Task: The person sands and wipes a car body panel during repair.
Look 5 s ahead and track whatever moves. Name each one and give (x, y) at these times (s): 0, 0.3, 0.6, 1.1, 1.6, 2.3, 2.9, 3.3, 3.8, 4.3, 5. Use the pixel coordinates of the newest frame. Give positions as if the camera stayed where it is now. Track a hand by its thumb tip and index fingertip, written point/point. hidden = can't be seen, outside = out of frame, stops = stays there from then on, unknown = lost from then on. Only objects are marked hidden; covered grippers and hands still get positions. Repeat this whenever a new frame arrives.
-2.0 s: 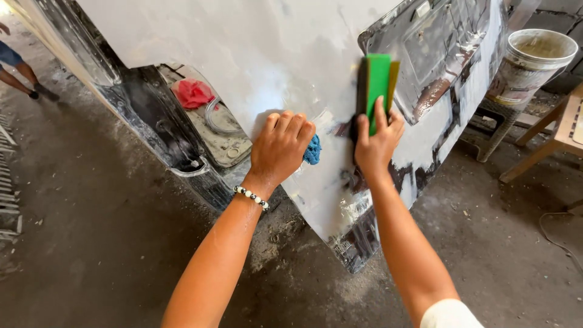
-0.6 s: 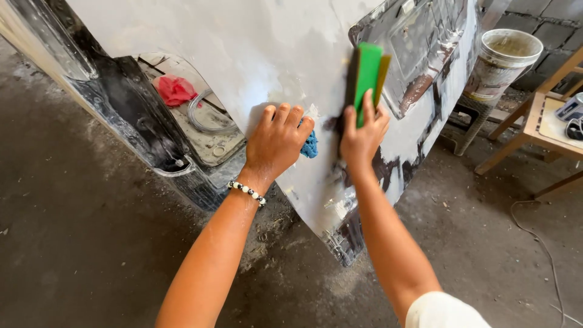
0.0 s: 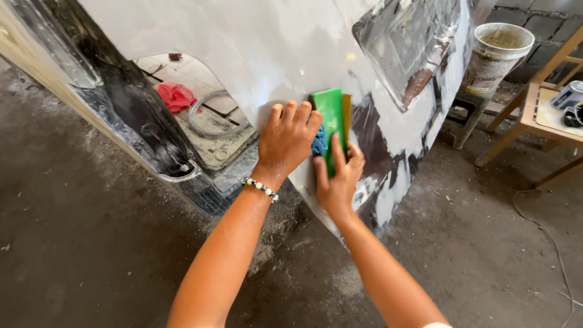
green sanding block with sandpaper: (331, 130) (356, 103) (358, 101) (359, 93) (350, 100) (333, 103) (315, 122) (307, 136) (321, 120) (341, 107) (331, 143)
blue cloth: (318, 140) (316, 138) (317, 135) (314, 140) (311, 160) (292, 127) (290, 129) (290, 133) (290, 139) hidden hidden
left hand: (309, 122)/(312, 112) (309, 121)/(312, 112) (308, 119)/(310, 110) (305, 125)/(310, 116) (307, 150)/(307, 126) (287, 125)/(286, 103) (284, 124)/(284, 105) (283, 125)/(283, 108) (283, 132)/(282, 113) (285, 133)/(283, 113) (284, 125)/(283, 112)
right hand: (325, 149)/(344, 127) (338, 127)/(359, 109) (339, 125)/(359, 105) (339, 120)/(359, 101) (332, 127)/(355, 105) (319, 141)/(334, 119) (305, 149)/(322, 129) (297, 159)/(316, 139) (308, 152)/(327, 133) (324, 137)/(344, 121) (316, 165)/(338, 149)

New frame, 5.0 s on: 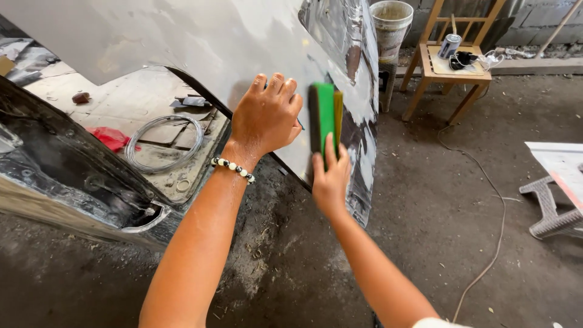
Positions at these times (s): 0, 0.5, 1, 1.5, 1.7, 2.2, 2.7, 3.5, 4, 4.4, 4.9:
green sanding block with sandpaper: (325, 126) (350, 125) (346, 171) (344, 179) (347, 160) (350, 158) (364, 205) (360, 226) (358, 212) (361, 209) (363, 210)
blue cloth: hidden (301, 124) (302, 121) (305, 120) (302, 120) (298, 123) (292, 147) (299, 149) (311, 166) (314, 163) (330, 176)
left hand: (291, 115)/(288, 102) (292, 112)/(288, 102) (292, 112)/(288, 104) (295, 110)/(292, 100) (293, 110)/(292, 100) (288, 112)/(286, 102) (317, 166)/(320, 153) (324, 176)/(322, 169) (326, 208)/(332, 190) (331, 206)/(332, 191) (326, 193)/(324, 182)
right hand: (318, 150)/(332, 130) (340, 138)/(354, 125) (360, 207)/(348, 163) (338, 201)/(338, 161) (335, 176)/(345, 144) (339, 158)/(347, 136) (348, 182)/(356, 163) (348, 217)/(355, 189) (343, 212)/(349, 189) (343, 208)/(351, 185) (348, 208)/(356, 180)

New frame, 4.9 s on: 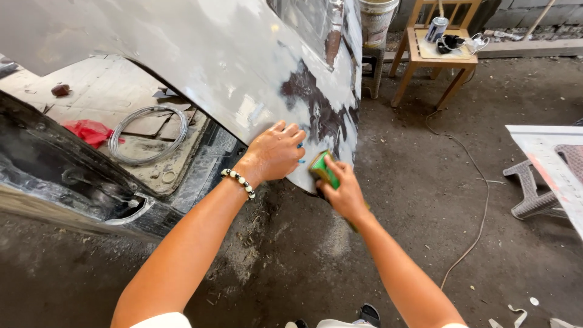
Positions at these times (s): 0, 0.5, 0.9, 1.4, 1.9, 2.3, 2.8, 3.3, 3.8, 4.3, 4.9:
green sanding block with sandpaper: (332, 182) (333, 188) (332, 186) (335, 175) (335, 177) (338, 180) (327, 208) (330, 198) (337, 182) (331, 191) (335, 167)
blue cloth: (299, 150) (275, 129) (274, 125) (277, 126) (278, 124) (280, 123) (278, 124) (277, 122) (276, 122) (274, 119) (267, 108)
left hand: (295, 167)/(293, 156) (295, 158)/(292, 152) (293, 157)/(289, 151) (295, 155)/(291, 151) (295, 153)/(292, 148) (294, 155)/(292, 149) (294, 155)/(291, 148) (295, 156)/(293, 145) (295, 153)/(294, 144) (294, 152)/(292, 141) (286, 105)/(279, 101)
right hand: (318, 181)/(326, 154) (319, 173)/(329, 152) (318, 173)/(326, 151) (321, 155)/(333, 136) (319, 156)/(331, 137) (322, 161)/(334, 141) (311, 187)/(320, 163) (312, 182)/(320, 158) (320, 161)/(331, 142) (317, 172)/(327, 150) (316, 178)/(314, 152)

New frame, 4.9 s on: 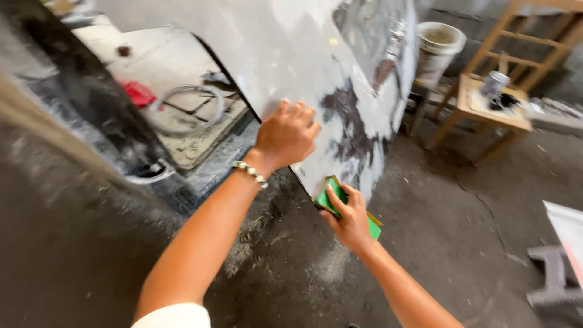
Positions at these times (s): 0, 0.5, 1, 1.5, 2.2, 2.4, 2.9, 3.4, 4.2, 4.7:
green sanding block with sandpaper: (345, 209) (345, 191) (360, 199) (370, 212) (358, 200) (359, 196) (353, 179) (357, 190) (358, 184) (369, 202)
blue cloth: (293, 134) (289, 124) stops
left hand: (311, 136)/(305, 130) (321, 146)/(322, 138) (323, 144)/(334, 124) (325, 142)/(336, 123) stops
right hand: (323, 214)/(328, 188) (323, 202)/(327, 176) (334, 206)/(338, 181) (343, 215)/(345, 190) (333, 207)/(337, 181) (333, 203)/(336, 176) (328, 185)/(335, 157) (333, 194)/(340, 168) (333, 190)/(339, 165) (340, 202)/(346, 176)

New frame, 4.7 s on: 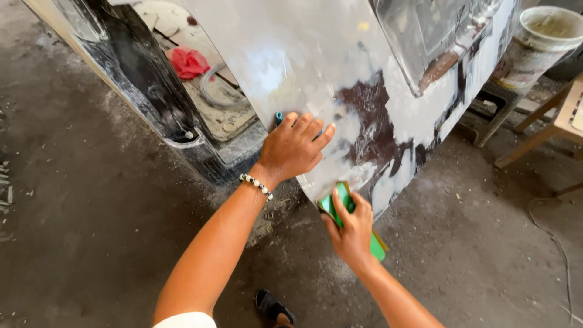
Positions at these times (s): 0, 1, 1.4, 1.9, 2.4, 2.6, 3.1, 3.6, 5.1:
green sanding block with sandpaper: (352, 220) (340, 192) (338, 196) (346, 217) (354, 219) (355, 186) (358, 211) (356, 208) (362, 218)
blue cloth: (281, 118) (281, 120) (282, 120) (284, 116) (283, 121) (285, 122) (284, 120) (284, 123) (310, 136)
left hand: (319, 146)/(332, 126) (319, 146)/(333, 126) (319, 146)/(334, 124) (320, 145)/(337, 126) (323, 145)/(332, 130) (324, 145)/(331, 131) (323, 143)/(329, 130) (321, 146)/(328, 133) (332, 161)/(342, 141)
right hand: (323, 211)/(334, 186) (314, 193)/(324, 169) (313, 199)/(322, 174) (317, 216)/(326, 190) (325, 206)/(336, 181) (330, 187)/(344, 163) (335, 197)/(349, 173) (329, 198)/(343, 174) (349, 192)/(367, 172)

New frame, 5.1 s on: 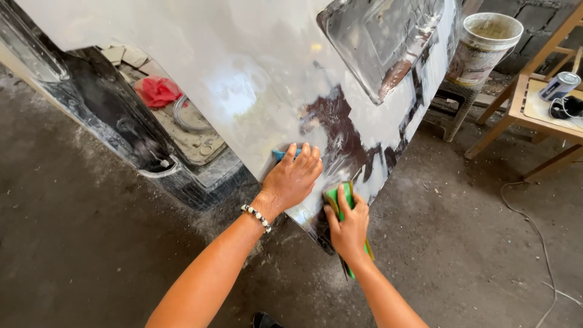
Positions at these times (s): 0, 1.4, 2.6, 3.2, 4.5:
green sanding block with sandpaper: (348, 225) (348, 211) (389, 189) (355, 154) (325, 113)
blue cloth: (285, 155) hidden hidden (329, 189) (307, 167)
left hand: (310, 175)/(316, 155) (296, 173)/(298, 149) (347, 195)/(351, 174) (331, 189)/(311, 175) (314, 165)/(273, 162)
right hand: (331, 202)/(345, 180) (325, 205)/(335, 181) (383, 169)/(386, 149) (341, 168)/(345, 140) (294, 134)/(284, 109)

